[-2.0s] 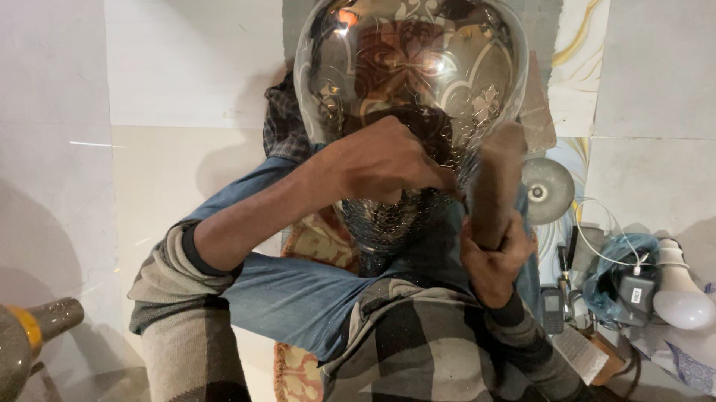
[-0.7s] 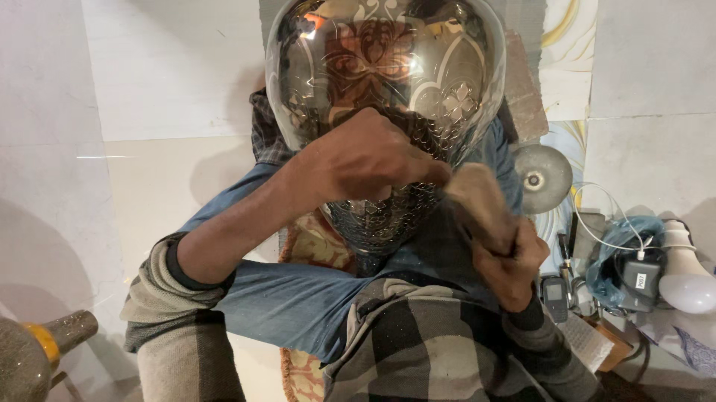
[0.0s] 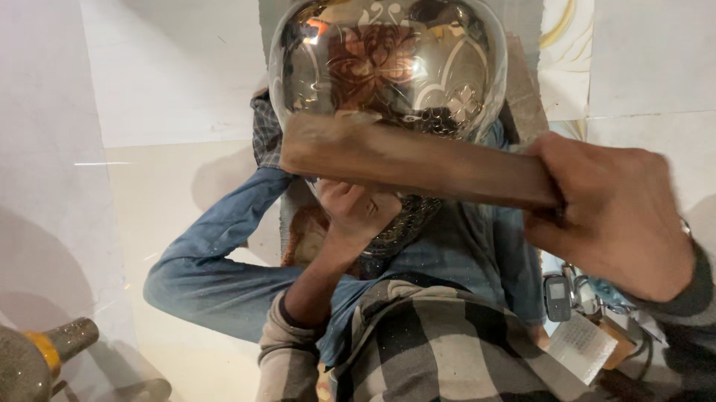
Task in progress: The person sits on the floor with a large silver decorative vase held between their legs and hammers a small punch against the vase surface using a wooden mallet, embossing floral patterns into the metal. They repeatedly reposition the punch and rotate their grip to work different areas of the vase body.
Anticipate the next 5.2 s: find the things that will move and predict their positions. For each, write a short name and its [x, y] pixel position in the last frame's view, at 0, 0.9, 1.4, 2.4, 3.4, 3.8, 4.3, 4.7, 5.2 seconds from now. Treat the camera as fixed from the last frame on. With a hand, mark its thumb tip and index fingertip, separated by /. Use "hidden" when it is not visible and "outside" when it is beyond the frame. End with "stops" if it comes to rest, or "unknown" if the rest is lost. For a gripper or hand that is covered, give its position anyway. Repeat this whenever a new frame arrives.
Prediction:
wooden mallet stick: [420, 163] [325, 196] [392, 166] [468, 169] [498, 171] [490, 179] [553, 208] [470, 152] [401, 156]
small metal punch: hidden hidden hidden hidden [433, 139] [461, 167] [462, 177] hidden hidden
left hand: [378, 186]/[388, 166] [401, 184]/[388, 161] [392, 192]/[397, 171] [396, 195]/[437, 167] [401, 157]/[438, 126] [411, 154]/[466, 152] [425, 158]/[467, 162] [395, 179]/[417, 150] [373, 176]/[383, 167]
right hand: [531, 213]/[534, 174] [444, 174]/[457, 156] [498, 188]/[494, 150] [493, 226]/[509, 204] [459, 232]/[471, 226] [458, 233]/[471, 222] [489, 227]/[506, 212] [541, 214]/[550, 171] [539, 175]/[546, 147]

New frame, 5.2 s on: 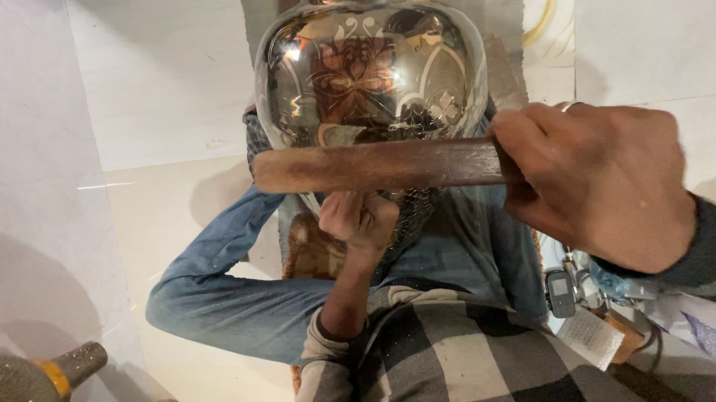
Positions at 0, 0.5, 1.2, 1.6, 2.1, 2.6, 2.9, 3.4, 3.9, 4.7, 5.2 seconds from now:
wooden mallet stick: [386, 165] [304, 201] [321, 208] [382, 159] [444, 156] [541, 164] [455, 164] [470, 177] [481, 176] [392, 162] [356, 181]
small metal punch: hidden hidden hidden hidden hidden [434, 173] [440, 169] [450, 162] hidden hidden hidden
left hand: [362, 186]/[371, 177] [390, 195]/[361, 178] [403, 186]/[386, 164] [384, 184]/[389, 169] [386, 193]/[409, 167] [388, 189]/[425, 167] [383, 193]/[410, 174] [392, 160]/[444, 143] [402, 159]/[445, 156] [371, 181]/[373, 178] [393, 171]/[382, 164]
right hand: [522, 176]/[526, 148] [481, 200]/[462, 160] [466, 207]/[458, 165] [491, 188]/[495, 156] [514, 218]/[515, 178] [498, 205]/[514, 197] [491, 228]/[505, 208] [466, 238]/[485, 224] [496, 224]/[509, 200] [549, 190]/[545, 159] [492, 171]/[486, 146]

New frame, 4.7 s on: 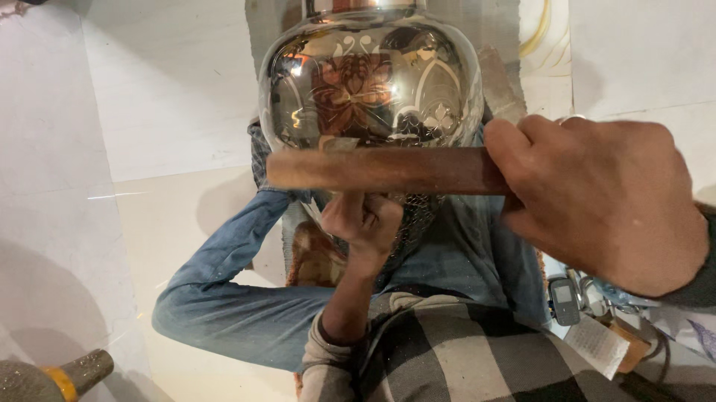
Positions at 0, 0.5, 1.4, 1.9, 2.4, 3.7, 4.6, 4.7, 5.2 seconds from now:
wooden mallet stick: [389, 171] [355, 189] [412, 152] [507, 200] [492, 210] [304, 121] [533, 205] [558, 218] [423, 114]
small metal punch: hidden hidden hidden [285, 187] [310, 154] hidden [403, 179] [402, 181] hidden
left hand: [370, 189]/[372, 186] [391, 179]/[380, 172] [381, 188]/[395, 171] [299, 191]/[280, 171] [327, 167]/[316, 142] [353, 182]/[344, 149] [383, 164]/[417, 170] [383, 166]/[418, 174] [345, 177]/[351, 150]
right hand: [541, 197]/[536, 167] [484, 178]/[478, 155] [525, 192]/[529, 155] [462, 247]/[471, 236] [440, 252]/[447, 235] [409, 190]/[399, 121] [461, 249]/[478, 239] [463, 249]/[481, 240] [518, 184]/[520, 141]

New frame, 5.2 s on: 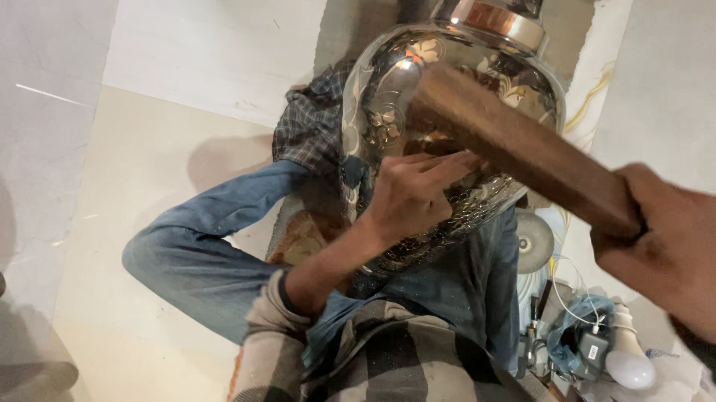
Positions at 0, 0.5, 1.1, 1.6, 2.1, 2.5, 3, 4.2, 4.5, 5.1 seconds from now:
wooden mallet stick: [524, 151] [436, 148] [430, 154] [414, 138] [450, 171] [512, 202] [535, 235] [536, 227] [631, 233] [609, 189]
small metal punch: hidden hidden hidden hidden hidden hidden [503, 216] [498, 185] [499, 186] [486, 186]
left hand: [440, 180]/[478, 158] [419, 187]/[428, 164] [427, 188]/[444, 165] [421, 189]/[441, 174] [430, 194]/[453, 180] [448, 196]/[506, 190] [456, 199]/[514, 209] [439, 183]/[502, 172] [443, 184]/[506, 174] [435, 189]/[491, 175]
right hand: [595, 242]/[611, 206] [565, 213]/[560, 165] [555, 195]/[552, 144] [551, 220]/[557, 171] [555, 235]/[565, 185] [519, 259]/[536, 242] [508, 279]/[532, 268] [480, 287]/[497, 272] [521, 274]/[540, 265] [542, 252]/[565, 232]

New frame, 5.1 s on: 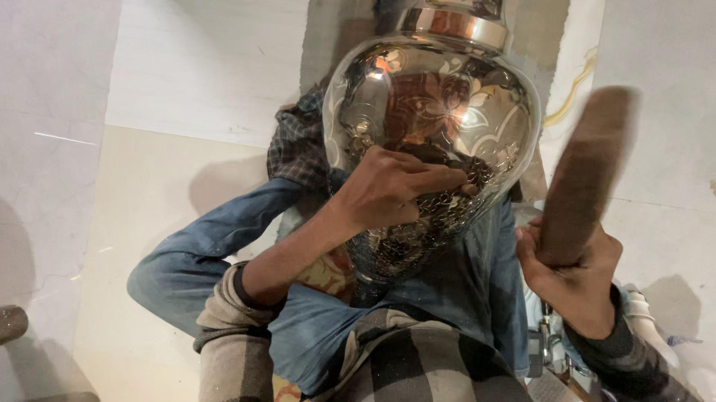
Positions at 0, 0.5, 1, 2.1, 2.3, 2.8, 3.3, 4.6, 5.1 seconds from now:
wooden mallet stick: [585, 176] [459, 175] [402, 184] [415, 109] [518, 82] [380, 107] [422, 106] [589, 100] [510, 156]
small metal punch: [463, 185] hidden hidden [361, 168] [400, 154] hidden hidden [483, 159] [482, 155]
left hand: [416, 193]/[465, 174] [406, 188]/[426, 175] [397, 197]/[401, 185] [381, 175]/[370, 159] [409, 164]/[403, 141] [409, 177]/[410, 151] [417, 167]/[433, 139] [427, 183]/[474, 150] [427, 185]/[479, 169]
right hand: [528, 245]/[548, 223] [550, 236]/[553, 186] [535, 212]/[521, 175] [480, 181]/[485, 138] [486, 186]/[501, 160] [522, 176]/[515, 117] [554, 170]/[551, 122] [543, 207]/[565, 188] [531, 216]/[560, 204]

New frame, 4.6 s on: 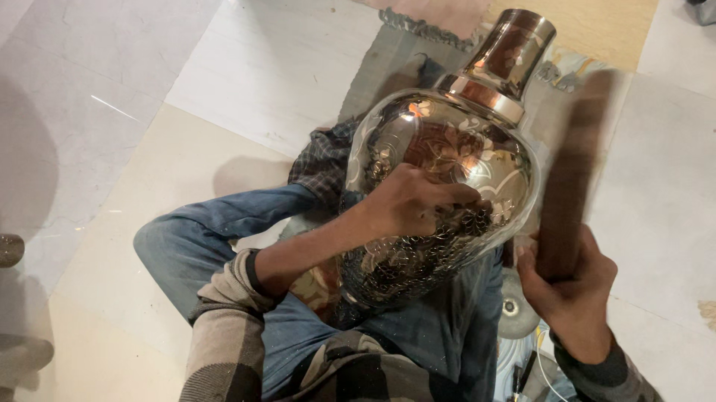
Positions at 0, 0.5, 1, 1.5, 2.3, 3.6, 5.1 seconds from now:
wooden mallet stick: [575, 176] [503, 207] [520, 223] [616, 249] [615, 305] [415, 150] [387, 145]
small metal punch: [480, 203] [479, 198] [477, 193] [483, 209] [477, 224] hidden hidden
left hand: [428, 213]/[474, 194] [428, 215]/[474, 210] [447, 208]/[478, 185] [438, 200]/[488, 203] [449, 207]/[487, 224] [414, 213]/[423, 181] [406, 210]/[420, 188]
right hand: [522, 258]/[544, 247] [510, 264]/[538, 259] [480, 279]/[497, 272] [509, 278]/[527, 272] [506, 275]/[522, 279] [512, 229]/[516, 187] [480, 214]/[485, 164]

